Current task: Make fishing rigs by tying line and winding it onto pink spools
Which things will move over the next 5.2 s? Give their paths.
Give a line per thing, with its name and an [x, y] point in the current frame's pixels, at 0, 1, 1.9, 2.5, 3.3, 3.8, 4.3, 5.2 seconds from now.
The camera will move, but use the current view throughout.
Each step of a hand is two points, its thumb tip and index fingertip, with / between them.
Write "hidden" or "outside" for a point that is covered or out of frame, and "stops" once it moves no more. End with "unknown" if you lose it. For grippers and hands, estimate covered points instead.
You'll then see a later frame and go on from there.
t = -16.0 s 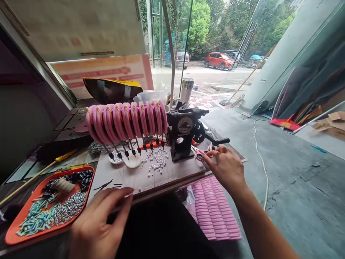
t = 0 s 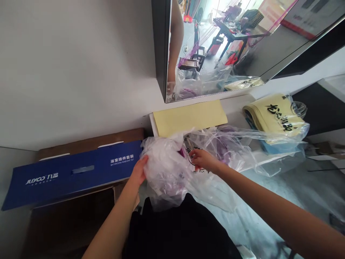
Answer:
clear plastic bag with black print: [172, 171] [202, 152] [197, 160] [197, 160] [197, 160] [200, 168] [208, 184] [215, 168]
coil of purple fishing line: [180, 155] [180, 155] [172, 158] [185, 157] [213, 159] [236, 153] [251, 141] [229, 151]
right hand: [189, 161]/[188, 158] [189, 159]/[186, 156] [169, 153]/[170, 152] [184, 152]/[181, 147] [230, 164]/[226, 159] [249, 151]/[243, 144] [272, 146]/[262, 131] [249, 155]/[241, 148]

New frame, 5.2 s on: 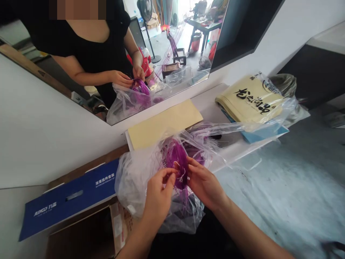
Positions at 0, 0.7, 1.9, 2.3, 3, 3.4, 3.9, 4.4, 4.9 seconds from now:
left hand: [175, 174]/[178, 173] [176, 174]/[174, 175] [184, 179]/[180, 177] [185, 181]/[178, 176] [185, 187]/[181, 174] [184, 186]/[180, 173] [180, 181]/[176, 178] [186, 181]/[180, 174] [180, 180]/[174, 175]
right hand: [188, 166]/[186, 158] [187, 170]/[184, 162] [187, 173]/[186, 169] [197, 174]/[193, 168] [188, 165]/[189, 172] [187, 166]/[187, 174] [186, 167]/[188, 175] [188, 170]/[188, 175] [209, 167]/[207, 171]

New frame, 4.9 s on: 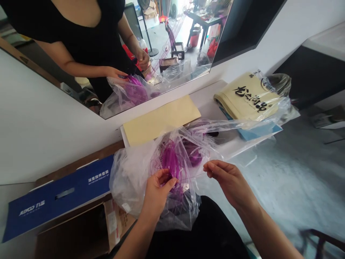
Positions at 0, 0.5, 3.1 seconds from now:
coil of purple fishing line: [171, 162] [175, 164] [171, 175]
left hand: [178, 178]/[171, 172] [185, 179]/[180, 168] [155, 216]/[155, 206]
right hand: [208, 164]/[205, 168] [184, 178]/[184, 186] [253, 175]/[251, 173]

